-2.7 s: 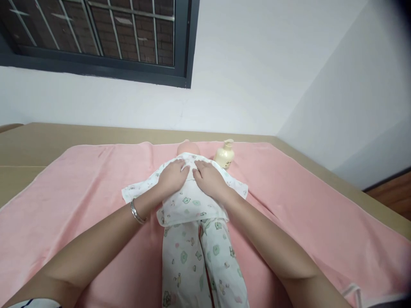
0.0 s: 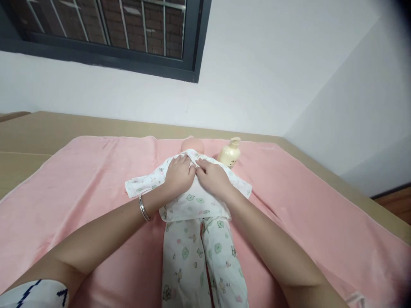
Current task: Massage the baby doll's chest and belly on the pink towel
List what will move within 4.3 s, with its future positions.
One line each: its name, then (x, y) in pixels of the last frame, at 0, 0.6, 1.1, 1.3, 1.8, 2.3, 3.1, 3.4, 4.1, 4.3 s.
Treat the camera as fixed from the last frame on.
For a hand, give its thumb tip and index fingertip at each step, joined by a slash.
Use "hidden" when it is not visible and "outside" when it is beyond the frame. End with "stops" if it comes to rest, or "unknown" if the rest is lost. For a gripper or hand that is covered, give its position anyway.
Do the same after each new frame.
left hand: (191, 164)/(192, 160) (192, 163)/(192, 163) (192, 169)/(194, 169) (192, 163)/(191, 166) (193, 167)/(192, 167) (192, 164)/(191, 157) (191, 164)/(192, 157) (191, 164)/(191, 157) (202, 134)/(216, 137) (207, 132)/(224, 135)
right hand: (198, 168)/(193, 167) (198, 166)/(195, 166) (199, 165)/(197, 166) (197, 169)/(198, 172) (200, 164)/(198, 165) (201, 163)/(202, 168) (203, 162)/(201, 148) (199, 164)/(194, 158) (228, 147)/(234, 131) (228, 145)/(229, 137)

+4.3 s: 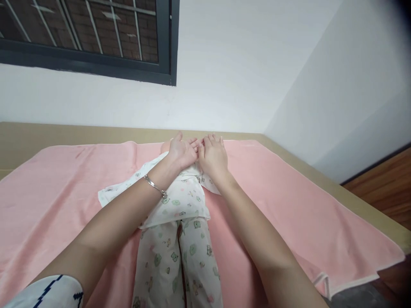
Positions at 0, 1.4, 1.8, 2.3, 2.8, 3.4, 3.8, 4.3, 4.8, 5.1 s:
right hand: (203, 144)/(204, 136) (134, 203)/(135, 166) (164, 173)/(161, 165) (171, 168)/(171, 159) (171, 168)/(172, 158) (176, 166)/(174, 170) (176, 169)/(174, 173) (176, 169)/(173, 168) (176, 166)/(174, 157) (177, 167)/(173, 165)

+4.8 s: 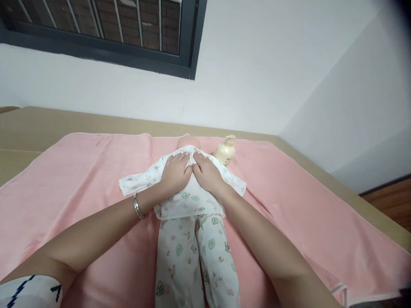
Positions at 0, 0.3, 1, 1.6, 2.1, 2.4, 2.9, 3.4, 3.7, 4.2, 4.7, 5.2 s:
left hand: (189, 164)/(190, 154) (192, 171)/(191, 161) (185, 162)/(188, 163) (186, 162)/(189, 164) (186, 161)/(187, 157) (186, 161)/(188, 157) (189, 169)/(189, 168) (186, 165)/(185, 169) (187, 168)/(187, 169) (187, 170)/(185, 174) (185, 163)/(186, 159) (188, 168)/(189, 161)
right hand: (194, 163)/(191, 153) (196, 164)/(190, 161) (196, 165)/(191, 164) (195, 166)/(191, 159) (193, 163)/(192, 154) (192, 165)/(191, 154) (193, 164)/(189, 156) (194, 166)/(190, 168) (195, 163)/(191, 165) (194, 163)/(190, 159) (193, 164)/(190, 164) (193, 162)/(189, 161)

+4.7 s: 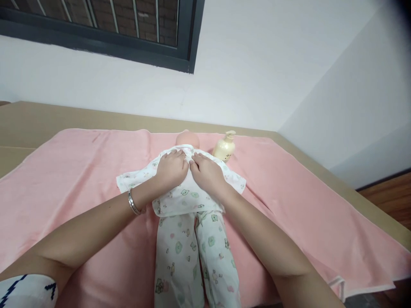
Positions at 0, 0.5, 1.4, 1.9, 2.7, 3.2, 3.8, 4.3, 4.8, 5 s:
left hand: (184, 160)/(185, 155) (187, 164)/(187, 157) (184, 156)/(191, 157) (186, 159)/(193, 159) (185, 158)/(190, 152) (185, 158)/(190, 152) (185, 158)/(190, 152) (186, 161)/(189, 154) (187, 158)/(189, 152) (189, 163)/(192, 156)
right hand: (192, 161)/(189, 161) (192, 159)/(188, 158) (194, 164)/(189, 165) (193, 161)/(190, 157) (192, 161)/(188, 151) (192, 161)/(188, 151) (192, 161)/(189, 150) (192, 159)/(187, 152) (194, 162)/(189, 163) (193, 158)/(189, 154)

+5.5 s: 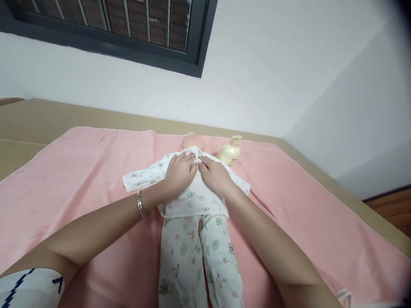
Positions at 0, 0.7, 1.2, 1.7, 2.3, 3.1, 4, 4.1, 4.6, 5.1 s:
left hand: (193, 162)/(197, 158) (193, 163)/(196, 155) (190, 161)/(192, 154) (190, 162)/(193, 155) (208, 127)/(218, 132) unknown
right hand: (200, 162)/(194, 163) (200, 164)/(194, 160) (197, 163)/(192, 154) (196, 164)/(193, 152) (231, 151)/(236, 125) (210, 151)/(209, 126) (184, 171)/(179, 162) (189, 168)/(184, 158) (197, 162)/(196, 153) (194, 165)/(190, 155)

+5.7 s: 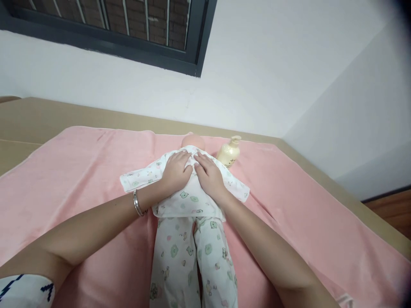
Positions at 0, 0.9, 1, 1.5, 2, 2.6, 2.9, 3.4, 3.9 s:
left hand: (188, 164)/(192, 154) (189, 162)/(190, 153) (189, 162)/(190, 152) (189, 162)/(190, 153) (189, 163)/(192, 164) (190, 163)/(193, 158) (190, 162)/(192, 154) (189, 163)/(192, 158) (189, 162)/(191, 153)
right hand: (196, 162)/(193, 154) (195, 164)/(196, 158) (196, 165)/(196, 164) (197, 166)/(196, 156) (199, 160)/(195, 154) (196, 162)/(193, 153) (195, 162)/(194, 152) (196, 163)/(193, 157) (197, 166)/(193, 161)

